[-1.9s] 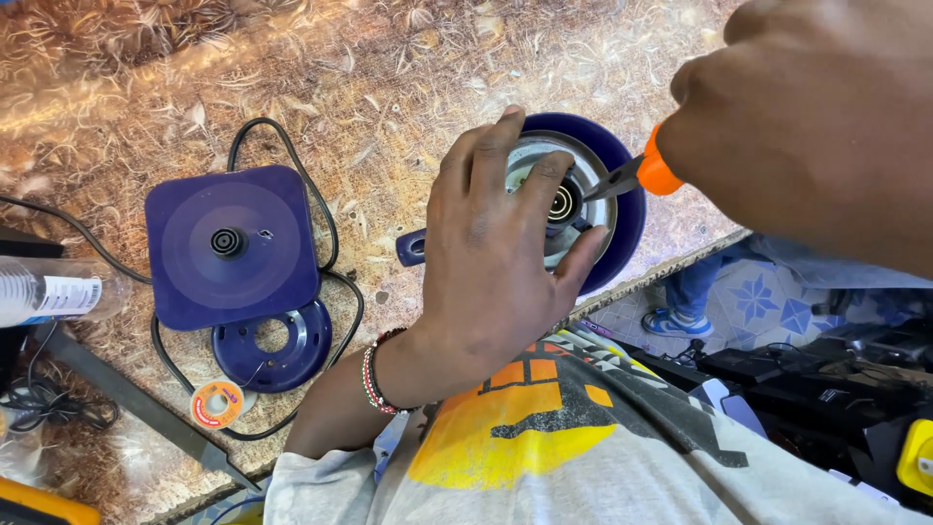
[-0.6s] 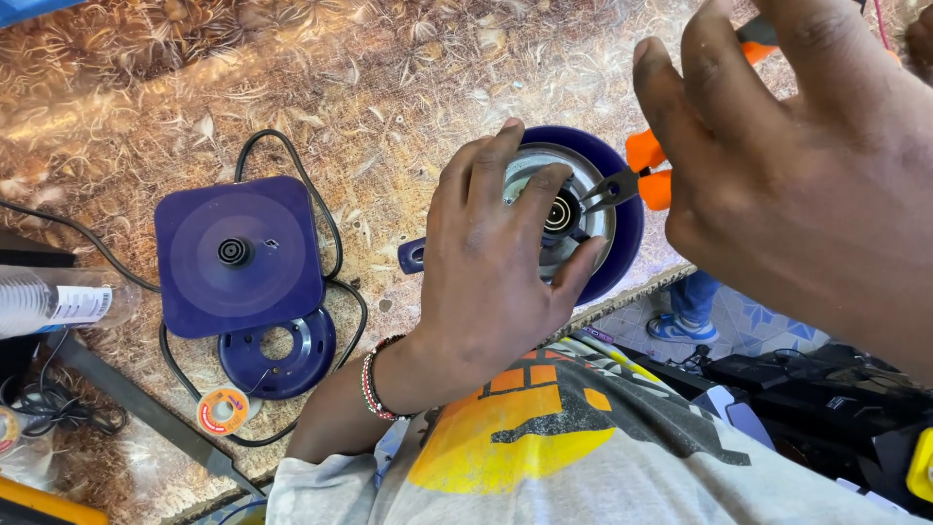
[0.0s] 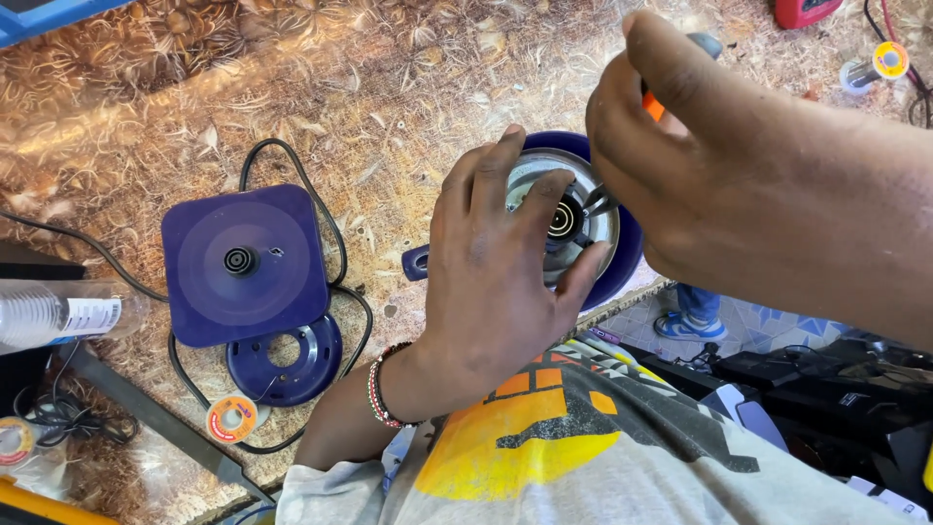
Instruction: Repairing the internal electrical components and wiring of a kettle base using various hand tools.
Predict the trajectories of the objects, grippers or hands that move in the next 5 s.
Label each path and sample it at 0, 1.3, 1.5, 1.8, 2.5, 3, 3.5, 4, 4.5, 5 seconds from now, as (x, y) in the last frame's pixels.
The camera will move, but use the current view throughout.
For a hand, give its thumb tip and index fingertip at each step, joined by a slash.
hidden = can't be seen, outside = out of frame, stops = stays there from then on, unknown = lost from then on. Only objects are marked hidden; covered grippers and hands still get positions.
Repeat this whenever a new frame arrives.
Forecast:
orange-handled needle-nose pliers: (636, 153) hidden hidden hidden (622, 202) (676, 147) (656, 174) (654, 192) (672, 193) (698, 201)
left hand: (600, 244)/(565, 177) (600, 229)/(565, 170) (599, 229)/(564, 167) (600, 231)/(564, 169) (609, 240)/(571, 177) (600, 245)/(574, 170) (571, 204)/(580, 170) (558, 203)/(577, 172) (561, 199)/(576, 170) (559, 228)/(563, 181)

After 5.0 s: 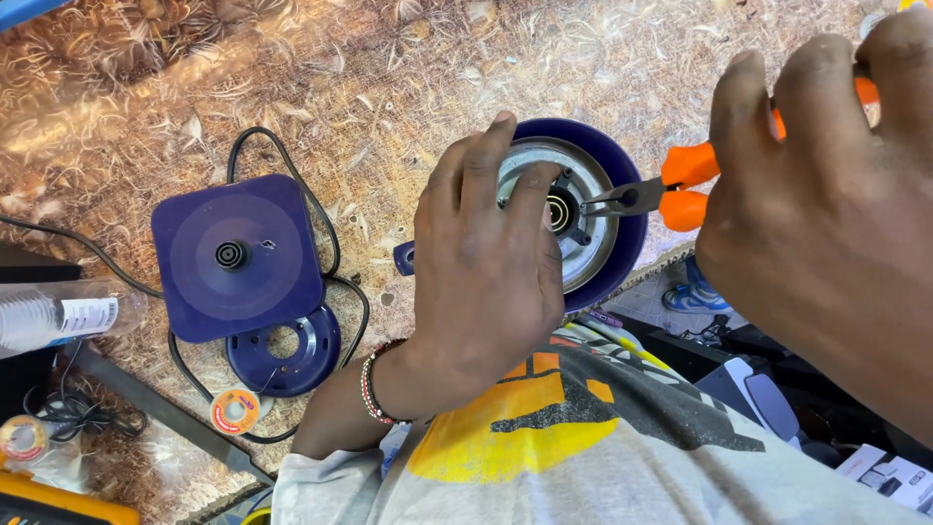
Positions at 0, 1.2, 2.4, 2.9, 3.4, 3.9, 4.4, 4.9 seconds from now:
orange-handled needle-nose pliers: (691, 185) (692, 179) (716, 169) (686, 161) (674, 154) stops
purple electric kettle body: (557, 214) (561, 214) (562, 212) (541, 237) (537, 229) (563, 221) stops
left hand: (542, 219)/(546, 168) (542, 224)/(551, 163) (536, 207)/(522, 109) (457, 329)/(418, 224) (478, 293)/(455, 253) (523, 272)/(515, 276) (512, 260)/(511, 268) (516, 251)/(509, 270)
right hand: (763, 149)/(792, 153) (788, 125)/(804, 146) (784, 150)/(796, 183) (665, 187)/(696, 202) (661, 202)/(655, 161) (575, 242)/(566, 185) (573, 239)/(551, 216) (575, 235)/(550, 216)

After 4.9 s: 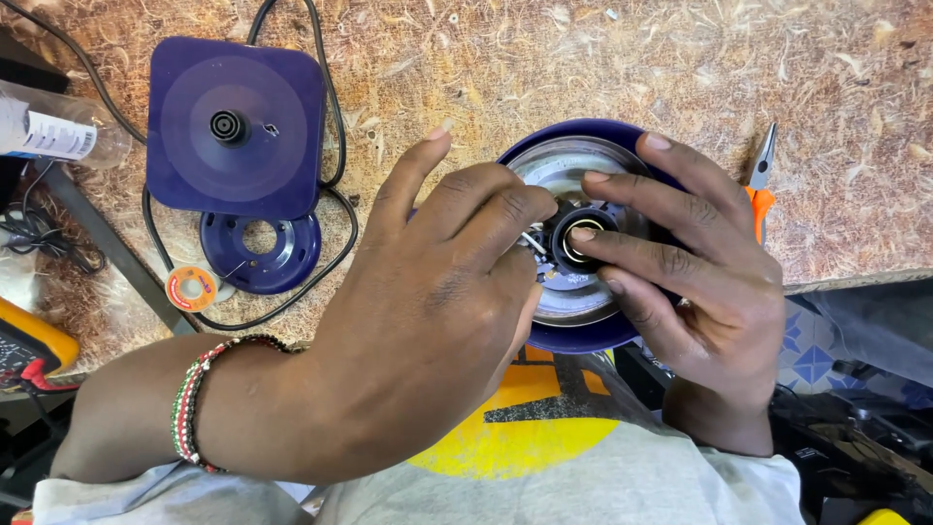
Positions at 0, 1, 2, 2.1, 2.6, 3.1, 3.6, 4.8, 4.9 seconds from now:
purple electric kettle body: (592, 236) (594, 242) (565, 307) (563, 304) (562, 303) (558, 295) (570, 289) (589, 276) (589, 267)
left hand: (528, 263)/(512, 279) (557, 268)/(535, 288) (476, 317)/(500, 317) (476, 329)/(492, 332) (506, 350)/(473, 330) (463, 346)/(479, 308) (465, 312)/(473, 299) (533, 292)/(564, 278) (534, 283)/(563, 269)
right hand: (603, 269)/(584, 234) (590, 278)/(590, 251) (581, 387)/(594, 338) (577, 388)/(588, 344) (573, 392)/(578, 354) (574, 386)/(580, 347) (585, 372)/(597, 329) (590, 322)/(609, 268) (581, 306)/(601, 260)

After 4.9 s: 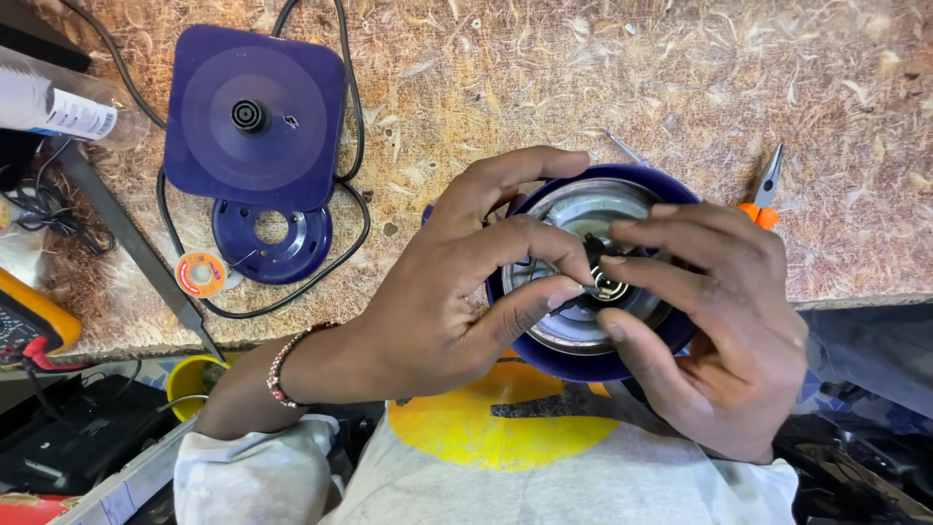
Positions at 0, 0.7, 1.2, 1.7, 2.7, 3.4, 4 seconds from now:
orange-handled needle-nose pliers: (758, 213) (758, 213) (758, 213) (749, 251) (735, 309) (686, 296) (683, 297)
purple electric kettle body: (604, 273) (591, 255) (587, 251) (595, 249) (609, 252) (580, 263) (584, 262)
left hand: (561, 283)/(586, 271) (561, 281)/(565, 261) (555, 283)/(562, 263) (546, 273)/(553, 253) (531, 251)/(529, 241) (498, 272)/(503, 262) (505, 279)/(510, 265)
right hand: (598, 309)/(619, 265) (585, 283)/(604, 268) (581, 277)/(594, 266) (606, 284)/(632, 245) (706, 298)/(757, 336) (670, 317)/(692, 281) (660, 285)/(687, 283)

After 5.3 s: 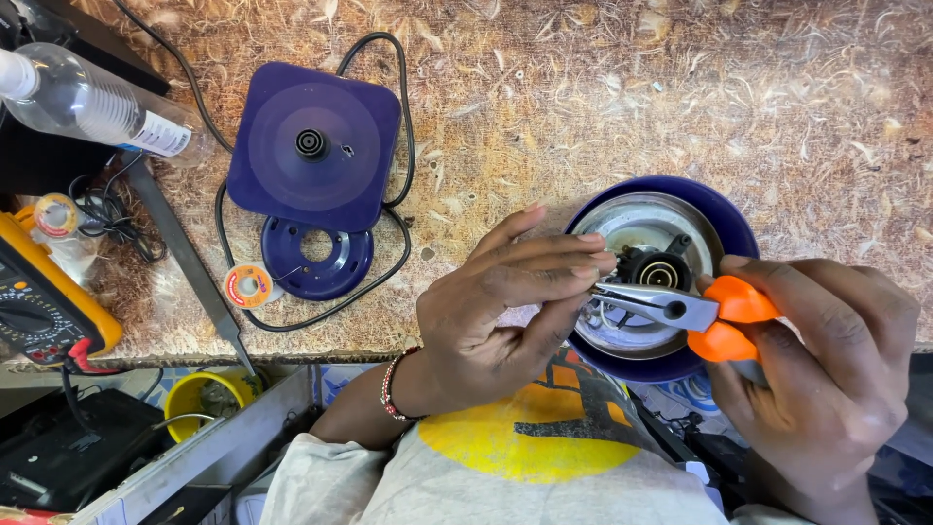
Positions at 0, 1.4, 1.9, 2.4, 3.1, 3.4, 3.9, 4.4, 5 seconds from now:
orange-handled needle-nose pliers: (726, 318) (722, 312) (781, 311) (757, 293) (755, 309) stops
left hand: (586, 288)/(583, 286) (591, 288)/(581, 287) (586, 280)/(587, 267) (609, 235)/(613, 227) (581, 236)/(602, 230) (587, 242)/(611, 228) (608, 239)/(613, 231) (623, 250)/(617, 252) (623, 227)/(614, 236)
right hand: (702, 305)/(730, 319) (707, 297)/(726, 319) (753, 290)/(765, 284) (736, 304)/(753, 308) (783, 278)/(781, 273) (747, 341)/(771, 241) (694, 388)/(736, 235) (672, 399)/(756, 237) (642, 306)/(698, 242)

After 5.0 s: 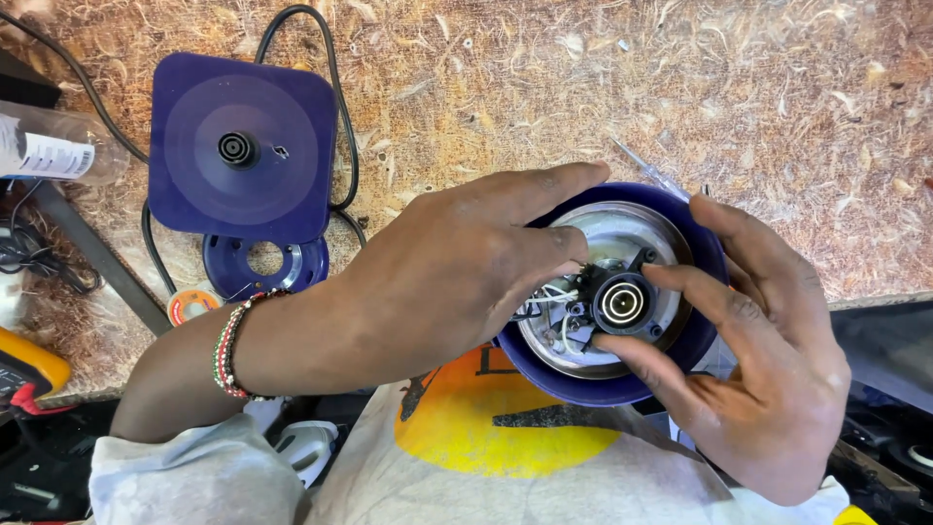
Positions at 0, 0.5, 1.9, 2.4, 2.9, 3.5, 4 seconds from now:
purple electric kettle body: (615, 295) (613, 297) (585, 372) (590, 345) (604, 346) (613, 316) (611, 310)
left hand: (573, 261)/(566, 264) (587, 255)/(585, 258) (530, 370)/(546, 344) (542, 352)/(551, 329) (549, 346)/(557, 318) (544, 274)/(569, 268) (572, 264)/(572, 257)
right hand: (602, 336)/(660, 263) (604, 335)/(659, 259) (579, 353)/(586, 326) (576, 345)/(579, 329) (575, 361)/(599, 318) (609, 382)/(618, 294) (622, 367)/(622, 286)

